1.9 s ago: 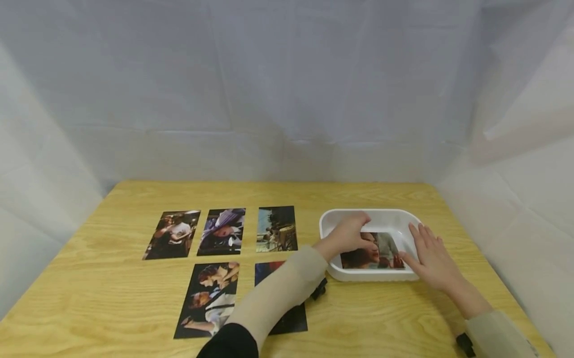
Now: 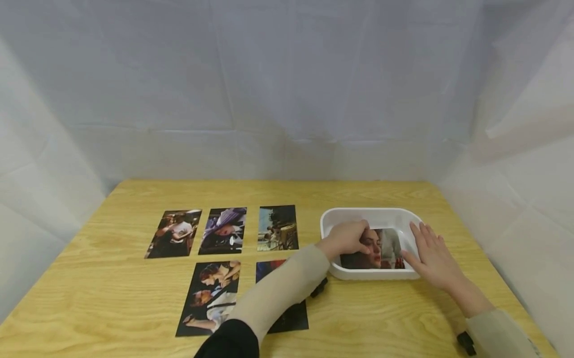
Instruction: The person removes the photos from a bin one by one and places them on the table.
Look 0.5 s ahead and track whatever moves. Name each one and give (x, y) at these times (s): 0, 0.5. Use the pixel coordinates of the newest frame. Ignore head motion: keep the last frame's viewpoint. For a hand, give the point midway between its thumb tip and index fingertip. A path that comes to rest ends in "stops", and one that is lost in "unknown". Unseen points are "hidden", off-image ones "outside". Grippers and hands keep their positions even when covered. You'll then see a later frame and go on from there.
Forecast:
close-up photo of a woman's face: (372, 249) (363, 217)
left hand: (359, 241) (341, 199)

